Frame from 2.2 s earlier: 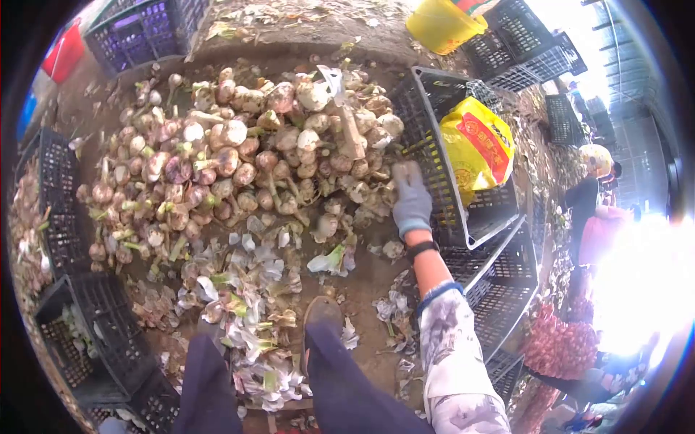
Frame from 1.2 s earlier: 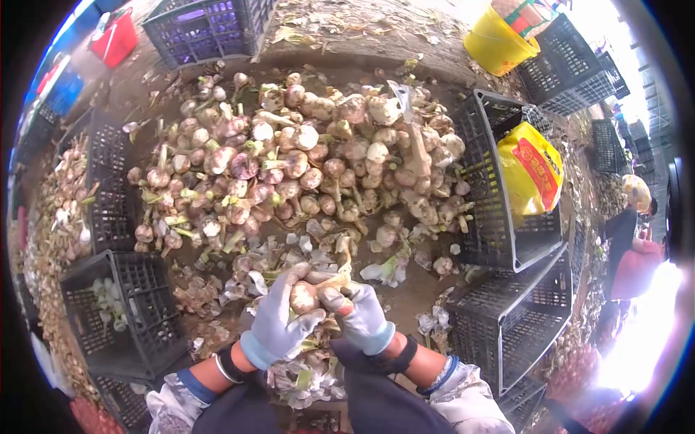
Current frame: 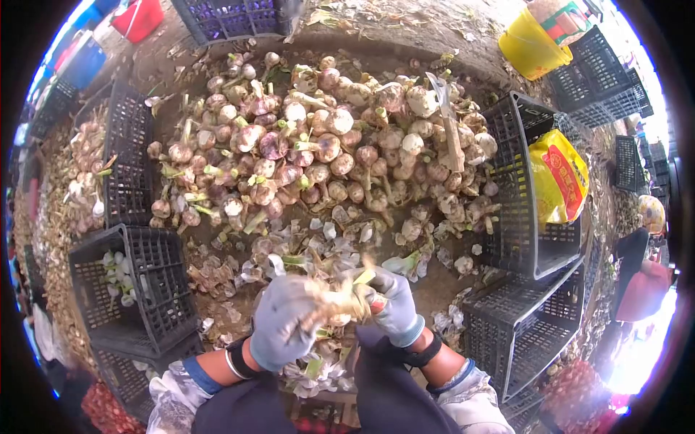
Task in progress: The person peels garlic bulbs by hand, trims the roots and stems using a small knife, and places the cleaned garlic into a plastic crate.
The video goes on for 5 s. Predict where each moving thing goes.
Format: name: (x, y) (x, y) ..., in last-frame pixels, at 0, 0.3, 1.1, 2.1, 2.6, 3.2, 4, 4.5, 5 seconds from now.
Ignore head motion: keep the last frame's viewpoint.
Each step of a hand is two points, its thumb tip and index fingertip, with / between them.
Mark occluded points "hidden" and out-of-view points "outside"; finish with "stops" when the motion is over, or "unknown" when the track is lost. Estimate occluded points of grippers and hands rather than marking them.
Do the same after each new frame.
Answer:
garlic bulb with stem: (326, 304) (356, 273) (114, 274) hidden hidden hidden hidden hidden hidden
garlic bulb with stem: (464, 265) (464, 265) (464, 265) (315, 299) (319, 315) (322, 316) (313, 290) (318, 297) (322, 304)
left hand: (319, 312)/(321, 306) (324, 344)/(332, 337) (120, 278)/(102, 259) (333, 321)/(317, 268) (320, 325)/(331, 295) (319, 312)/(338, 302) (324, 299)/(321, 280) (329, 311)/(334, 283) (321, 318)/(324, 276)
right hand: (355, 288)/(343, 283) (388, 264)/(373, 262) (458, 266)/(472, 255) (335, 300)/(333, 292) (342, 311)/(340, 289) (335, 306)/(343, 281) (338, 293)/(344, 275) (335, 307)/(326, 274) (347, 311)/(336, 297)

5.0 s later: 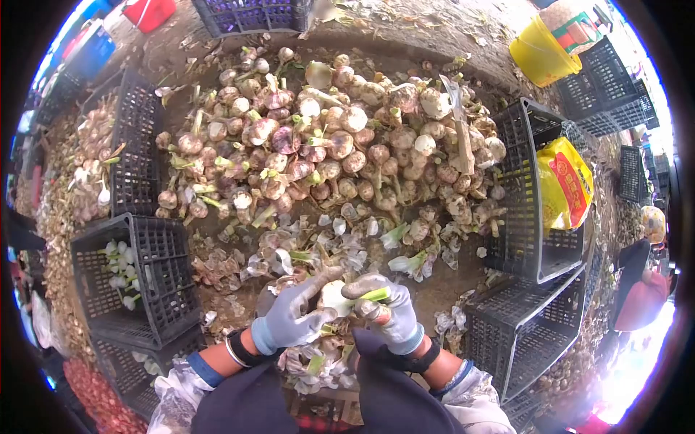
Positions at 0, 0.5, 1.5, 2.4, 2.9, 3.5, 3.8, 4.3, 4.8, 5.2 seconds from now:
garlic bulb with stem: (336, 298) (347, 276) (321, 275) (293, 267) (280, 255) (308, 266) (302, 268) (301, 272) (305, 273) (304, 285)
left hand: (332, 313)/(336, 271) (327, 294)/(317, 257) (326, 289)/(316, 254) (265, 246)/(285, 244) (261, 238)/(276, 234) (295, 254)/(297, 259) (295, 267)/(288, 276) (288, 263)/(286, 262) (288, 263)/(289, 262) (286, 268)/(290, 273)
right hand: (359, 306)/(348, 293) (363, 287)/(361, 268) (340, 296)/(343, 287) (334, 315)/(325, 291) (293, 361)/(286, 355) (326, 276)/(327, 253) (314, 284)/(322, 265) (337, 272)/(337, 249) (322, 296)/(329, 279) (353, 271)/(358, 268)

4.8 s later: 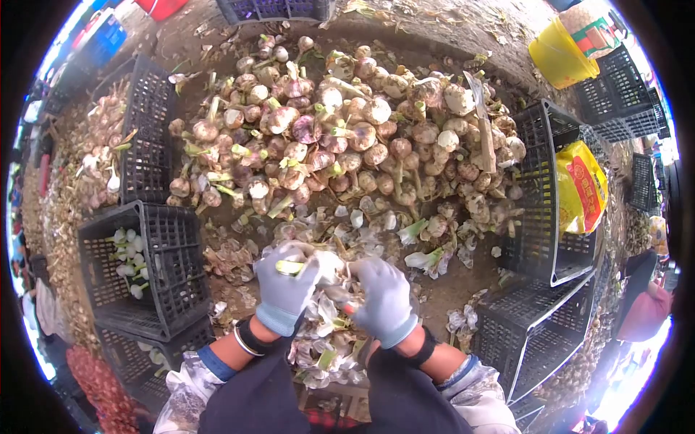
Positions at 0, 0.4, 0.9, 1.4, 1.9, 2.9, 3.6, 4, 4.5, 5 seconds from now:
garlic bulb with stem: (326, 267) (325, 280) (116, 235) hidden hidden hidden hidden hidden hidden hidden
garlic bulb with stem: (438, 226) (438, 226) (443, 223) (360, 276) (343, 282) (335, 283) (351, 323) (329, 298) (336, 295) (327, 290)
left hand: (308, 256)/(309, 255) (307, 262)/(311, 266) (111, 258)/(93, 252) (363, 302)/(366, 248) (363, 306)/(345, 250) (359, 312)/(336, 249) (346, 300)/(374, 296) (310, 253)/(358, 287) (327, 301)/(345, 259) (320, 303)/(328, 263)
right hand: (342, 292)/(350, 274) (375, 267)/(381, 264) (435, 250)/(433, 217) (390, 269)/(358, 264) (357, 282)/(352, 265) (353, 297)/(349, 271) (389, 260)/(388, 242) (345, 301)/(344, 276) (367, 288)/(354, 285) (381, 269)/(385, 252)

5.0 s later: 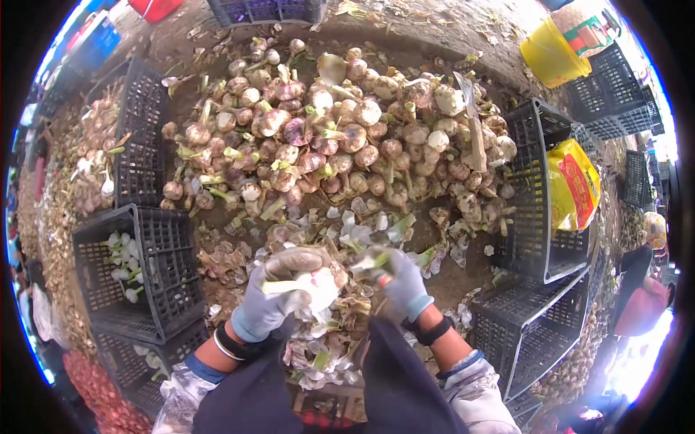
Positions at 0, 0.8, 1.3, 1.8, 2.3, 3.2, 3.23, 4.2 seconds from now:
garlic bulb with stem: (317, 289) (314, 274) (314, 282) (292, 263) (276, 245) hidden hidden hidden
large garlic bulb with stem: (396, 193) (396, 193) (396, 193) (396, 193) (396, 193) (405, 193) (405, 192) (318, 278)
left hand: (312, 302)/(319, 263) (302, 279)/(302, 267) (292, 273)/(300, 267) (277, 242)/(294, 239) (261, 233)/(276, 226) (308, 277)/(316, 256) (309, 277)/(316, 256) (333, 298)/(315, 250)
right hand: (373, 269)/(377, 252) (346, 281)/(348, 268) (334, 289)/(336, 282) (321, 284)/(318, 267) (323, 319)/(324, 300) (391, 219)/(408, 186) (391, 220)/(408, 186) (340, 273)/(332, 261)

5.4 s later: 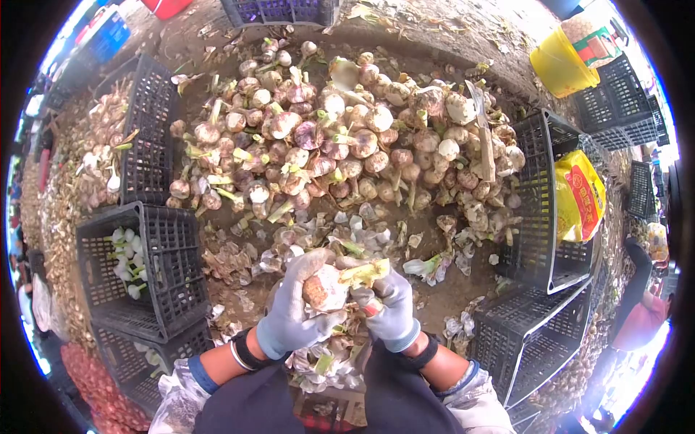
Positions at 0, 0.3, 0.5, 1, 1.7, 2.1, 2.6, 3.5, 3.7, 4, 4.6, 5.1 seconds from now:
large garlic bulb with stem: (325, 290) (331, 331) (308, 297) (317, 294) (334, 284) (326, 293) (320, 289) (284, 269) (271, 261) (328, 266) (330, 289) (330, 283)
left hand: (340, 313)/(318, 257) (318, 304)/(353, 295) (290, 271)/(343, 267) (315, 302)/(318, 248) (318, 295)/(326, 259) (319, 299)/(320, 270) (301, 290)/(309, 268) (265, 245)/(284, 245) (255, 238)/(276, 235) (297, 261)/(308, 248) (335, 321)/(333, 264) (340, 311)/(331, 260)
right hand: (349, 292)/(344, 276) (361, 275)/(357, 255) (364, 266)/(372, 235) (340, 297)/(332, 272) (353, 280)/(351, 268) (377, 267)/(364, 264) (337, 289)/(335, 276) (318, 333)/(307, 319) (322, 361)/(316, 350) (312, 298)/(331, 245) (376, 295)/(362, 278) (487, 159)/(501, 144)

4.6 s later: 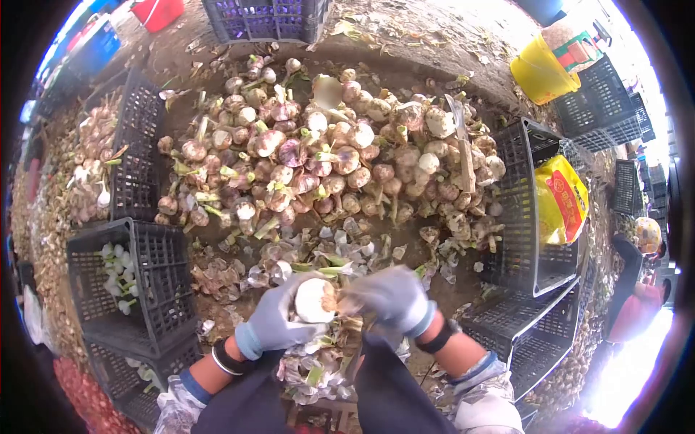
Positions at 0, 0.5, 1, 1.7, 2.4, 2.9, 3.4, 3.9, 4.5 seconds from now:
large garlic bulb with stem: (316, 301) (312, 293) (303, 284) (310, 337) (298, 302) (292, 304) (297, 302) (274, 270) (217, 260)
small knife with wooden handle: (463, 143) (469, 142) (323, 309) (380, 242) (322, 324) (407, 192) (444, 170) stops
left hand: (322, 331)/(318, 277) (327, 322)/(317, 274) (319, 320)/(303, 269) (319, 360)/(325, 322) (312, 329)/(309, 294) (306, 339)/(303, 287) (282, 302)/(327, 311) (245, 261)/(301, 262) (195, 260)/(233, 250)
right hand: (361, 306)/(346, 290) (467, 171)/(480, 155) (354, 318)/(356, 296) (391, 275)/(395, 263) (355, 307)/(355, 291) (421, 234)/(430, 217) (329, 328)/(313, 291) (327, 305)/(330, 258) (406, 248)/(405, 230)

